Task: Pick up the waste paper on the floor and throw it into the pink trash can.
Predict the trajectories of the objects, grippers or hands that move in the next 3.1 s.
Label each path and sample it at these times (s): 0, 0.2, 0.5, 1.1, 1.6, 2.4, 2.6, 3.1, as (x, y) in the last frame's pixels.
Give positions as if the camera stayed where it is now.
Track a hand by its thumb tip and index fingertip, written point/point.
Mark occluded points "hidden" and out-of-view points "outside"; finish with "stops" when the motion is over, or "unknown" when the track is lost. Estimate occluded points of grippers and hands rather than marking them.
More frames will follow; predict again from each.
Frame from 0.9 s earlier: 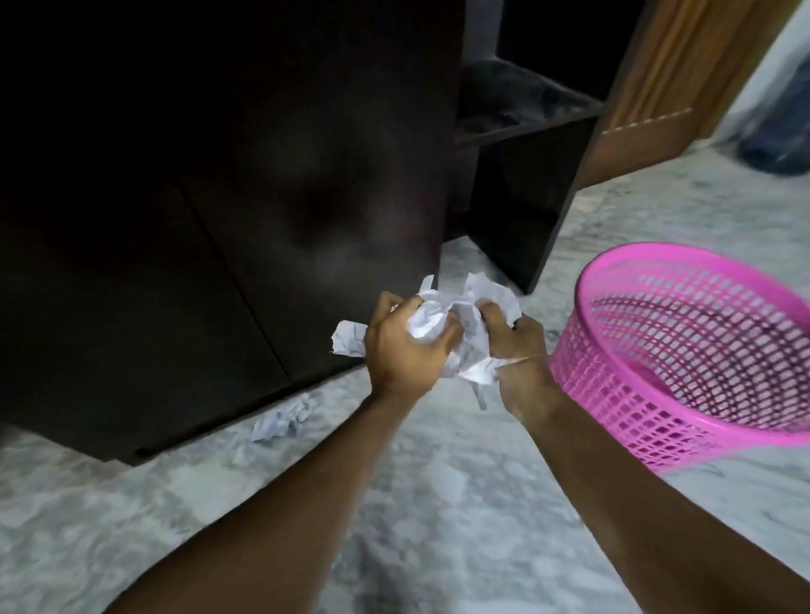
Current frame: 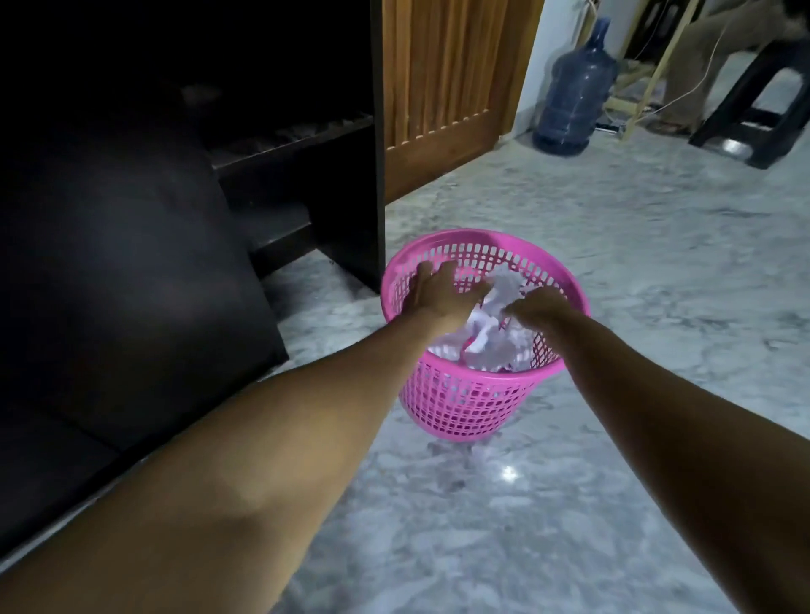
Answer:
bunch of crumpled white paper: (491, 327) (461, 348) stops
small crumpled white paper: (93, 504) (93, 504) (93, 504) (93, 504) (122, 488) (286, 298) (408, 259) hidden
tiny paper scrap: hidden hidden hidden hidden hidden (379, 322) (483, 297) hidden
left hand: (491, 277)/(457, 263) (446, 264)/(437, 247) (256, 339)/(261, 332) (147, 531)/(129, 502) (159, 494)/(154, 488) (315, 319)/(316, 318) (418, 287)/(419, 286) (420, 326)/(378, 289)
right hand: (511, 316)/(520, 317) (516, 291)/(523, 290) (371, 280)/(374, 271) outside (201, 574)/(200, 580) (369, 317)/(361, 311) (472, 300)/(469, 291) (546, 347)/(588, 351)

